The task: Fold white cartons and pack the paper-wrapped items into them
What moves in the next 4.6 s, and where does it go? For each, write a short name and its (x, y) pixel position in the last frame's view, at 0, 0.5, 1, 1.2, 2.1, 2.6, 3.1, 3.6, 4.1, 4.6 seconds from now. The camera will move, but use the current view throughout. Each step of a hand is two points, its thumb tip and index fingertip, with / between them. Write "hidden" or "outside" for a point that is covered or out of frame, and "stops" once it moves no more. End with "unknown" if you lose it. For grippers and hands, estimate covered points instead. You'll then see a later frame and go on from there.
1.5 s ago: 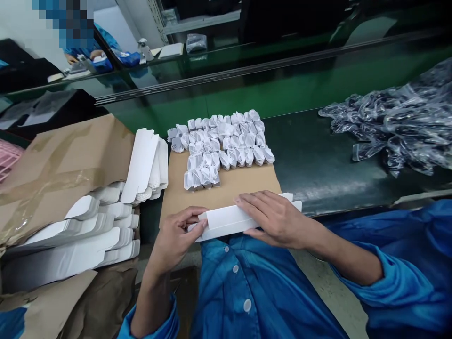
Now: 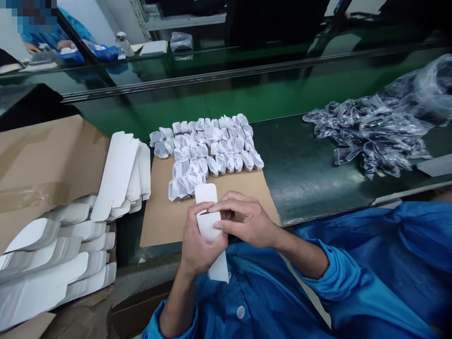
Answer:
white carton: (212, 232) (215, 235) (212, 233) (213, 230) (203, 238) (193, 218) (187, 232) (182, 237) (181, 236) (181, 231)
paper-wrapped item: (201, 179) (201, 179) (201, 179) (201, 179) (201, 179) (201, 179) (201, 179) (204, 184) (205, 194) (243, 193)
left hand: (222, 224)/(210, 203) (224, 224)/(211, 205) (225, 228)/(185, 202) (225, 230)/(199, 195) (205, 222)/(185, 204) (205, 229)/(195, 205) (204, 227)/(215, 209) (198, 232)/(220, 216) (194, 234)/(218, 225) (196, 228)/(218, 221)
right hand: (215, 224)/(208, 213) (212, 207)/(212, 201) (212, 214)/(209, 213) (216, 216)/(211, 219) (206, 238)/(196, 206) (221, 221)/(208, 202) (224, 222)/(229, 227) (212, 186)/(210, 188) (211, 190)/(210, 189) (245, 203)/(242, 189)

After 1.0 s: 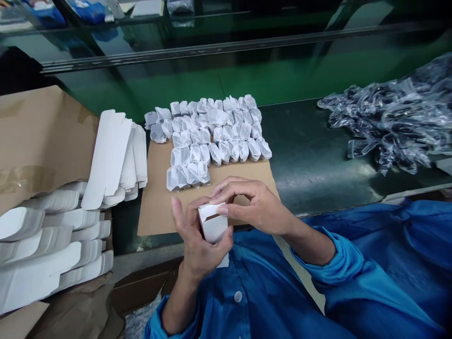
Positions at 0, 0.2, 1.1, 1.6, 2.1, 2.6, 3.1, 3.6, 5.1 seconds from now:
white carton: (215, 230) (215, 226) (205, 234) (193, 210) (187, 224) (181, 228) (180, 227) (180, 222) hidden
paper-wrapped item: (203, 172) (203, 172) (203, 172) (203, 172) (203, 172) (205, 173) (206, 184) (247, 185) hidden
left hand: (228, 222)/(185, 196) (228, 223)/(201, 187) (206, 216)/(185, 196) (205, 221)/(195, 196) (204, 218)/(216, 201) (198, 223)/(221, 208) (194, 224)/(219, 217) (196, 219)/(219, 213) (117, 176)/(109, 165)
right hand: (216, 210)/(212, 208) (219, 211)/(213, 215) (208, 235)/(197, 200) (223, 214)/(210, 193) (226, 214)/(230, 220) (214, 176)/(212, 178) (213, 181)/(211, 179) (249, 195)/(246, 181) unknown

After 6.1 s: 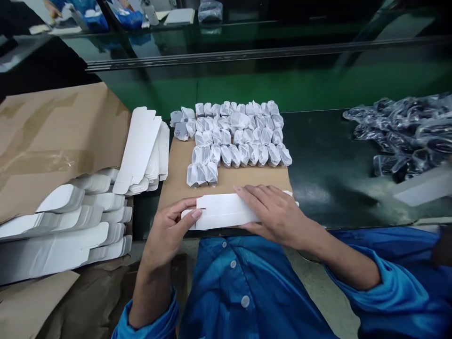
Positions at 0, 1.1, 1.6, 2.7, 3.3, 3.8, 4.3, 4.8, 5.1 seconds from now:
white carton: (233, 210) (217, 203) (223, 222) (224, 230) (186, 217) (197, 216) (194, 215) (194, 215) (188, 216)
paper-wrapped item: (211, 173) (211, 173) (211, 173) (211, 173) (212, 175) (251, 183) (264, 176) (257, 202) (232, 209)
left hand: (202, 209)/(203, 198) (235, 202)/(198, 182) (236, 222)/(225, 203) (236, 221)/(211, 185) (156, 201)/(148, 199) (215, 225)/(216, 202) (228, 218)/(227, 194) (217, 221)/(231, 226) (220, 221)/(230, 225)
right hand: (241, 224)/(235, 192) (228, 233)/(230, 192) (249, 166)/(240, 178) (228, 212)/(224, 209) (218, 180)/(211, 179) (261, 175)/(256, 167) (279, 176)/(275, 169) (265, 206)/(258, 194) (238, 213)/(229, 202)

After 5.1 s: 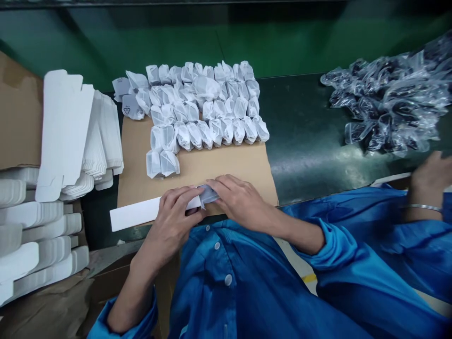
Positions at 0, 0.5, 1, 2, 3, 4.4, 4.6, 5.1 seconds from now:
white carton: (159, 210) (174, 204) (316, 165) hidden hidden hidden hidden hidden
white carton: (64, 134) (64, 134) (56, 121) (197, 199) (176, 204) (194, 221) (196, 223) (148, 217)
left hand: (194, 211)/(206, 214) (200, 211)/(206, 206) (78, 163)/(77, 150) (160, 195)/(160, 194) (195, 194)/(158, 176) (209, 208)/(175, 174) (209, 212)/(186, 179) (108, 208)/(96, 196)
right hand: (214, 199)/(203, 188) (208, 189)/(201, 175) (293, 124)/(298, 109) (214, 214)/(203, 180) (195, 229)/(187, 192) (194, 204)/(182, 201) (199, 212)/(189, 212) (176, 168)/(168, 170)

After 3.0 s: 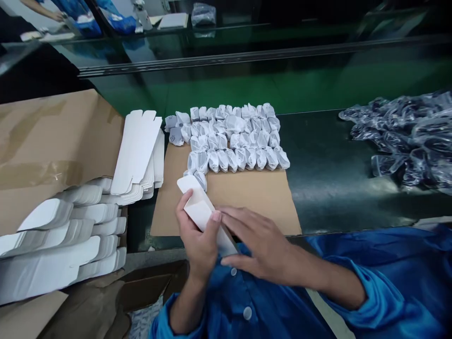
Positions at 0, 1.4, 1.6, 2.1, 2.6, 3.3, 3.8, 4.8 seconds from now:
white carton: (207, 218) (220, 236) (221, 239) (181, 228) (200, 216) (192, 226) (187, 228) (330, 187)
paper-wrapped item: (201, 179) (201, 179) (201, 179) (198, 184) (242, 196) (244, 207) (231, 211) hidden
left hand: (222, 211)/(192, 193) (231, 227)/(208, 193) (231, 231)/(215, 198) (150, 216)/(143, 205) (190, 219)/(171, 199) (215, 226)/(233, 225) (212, 227)/(229, 228) (135, 171)/(134, 163)
right hand: (221, 244)/(217, 209) (223, 220)/(213, 216) (225, 228)/(217, 227) (205, 187)/(197, 189) (266, 195)/(248, 189) (251, 214)/(245, 199) (240, 214)/(228, 201) unknown

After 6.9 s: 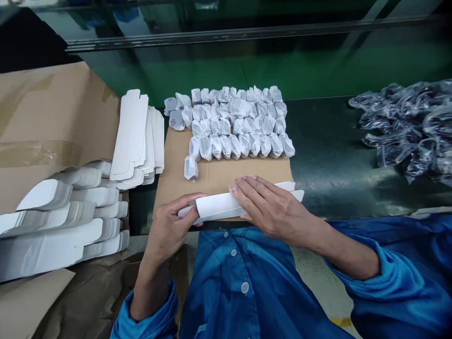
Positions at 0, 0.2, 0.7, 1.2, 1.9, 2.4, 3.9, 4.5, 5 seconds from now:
white carton: (237, 202) (235, 204) (246, 157) (228, 210) (223, 221) (228, 228) (178, 226) (197, 197) (198, 202)
paper-wrapped item: (191, 168) (191, 168) (191, 168) (191, 168) (191, 168) (191, 168) (188, 165) (253, 182) (257, 206)
left hand: (205, 205)/(206, 197) (203, 207)/(204, 197) (183, 211)/(163, 177) (237, 211)/(194, 170) (232, 223)/(218, 198) (235, 219)/(216, 191) (149, 204)/(146, 197) (187, 195)/(167, 176) (215, 207)/(235, 211)
right hand: (245, 210)/(230, 188) (246, 210)/(233, 188) (252, 188)/(260, 162) (230, 200)/(230, 162) (243, 202)/(230, 184) (226, 204)/(224, 194) (194, 172)/(183, 174) (273, 189)/(252, 181) (267, 208)/(255, 192)

